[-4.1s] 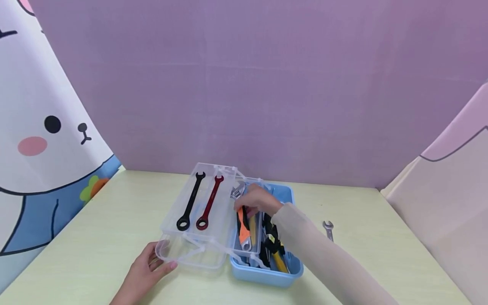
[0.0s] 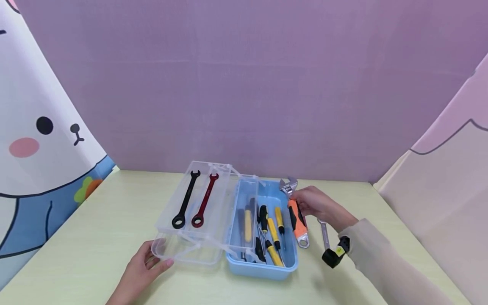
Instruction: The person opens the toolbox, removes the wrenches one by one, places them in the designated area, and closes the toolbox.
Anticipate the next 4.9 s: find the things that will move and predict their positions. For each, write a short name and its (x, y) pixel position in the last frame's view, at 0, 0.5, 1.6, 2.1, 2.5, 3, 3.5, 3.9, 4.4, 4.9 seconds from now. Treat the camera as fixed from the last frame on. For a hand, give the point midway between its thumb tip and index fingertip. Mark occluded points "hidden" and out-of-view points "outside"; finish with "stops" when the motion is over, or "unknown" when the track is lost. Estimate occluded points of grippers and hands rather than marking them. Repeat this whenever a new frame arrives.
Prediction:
adjustable wrench with orange and black handle: (295, 213) (306, 216) (331, 229) (343, 236) (348, 239) stops
right hand: (288, 201) (300, 205) (325, 217) (336, 224) (340, 228) (343, 230) (344, 230) (346, 230) (345, 230) (348, 233)

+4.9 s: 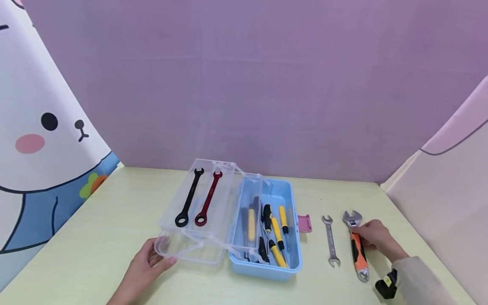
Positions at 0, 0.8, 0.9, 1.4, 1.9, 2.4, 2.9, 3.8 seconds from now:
right hand: (354, 234) (354, 234) (354, 234) (354, 226) (339, 212) (322, 203) (307, 188) (279, 177)

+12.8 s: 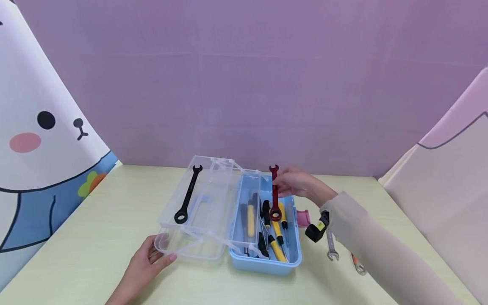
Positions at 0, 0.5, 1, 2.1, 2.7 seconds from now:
red combination wrench: (275, 193) (286, 195) (299, 199) (325, 209) (337, 214)
right hand: (271, 182) (282, 185) (293, 190) (317, 200) (327, 205)

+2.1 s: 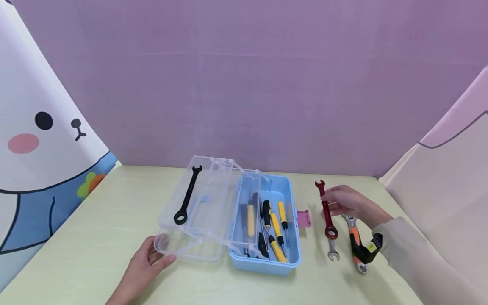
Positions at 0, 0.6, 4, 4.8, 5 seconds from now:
red combination wrench: (326, 209) (338, 214) (381, 247) stops
right hand: (318, 200) (328, 206) (376, 238) stops

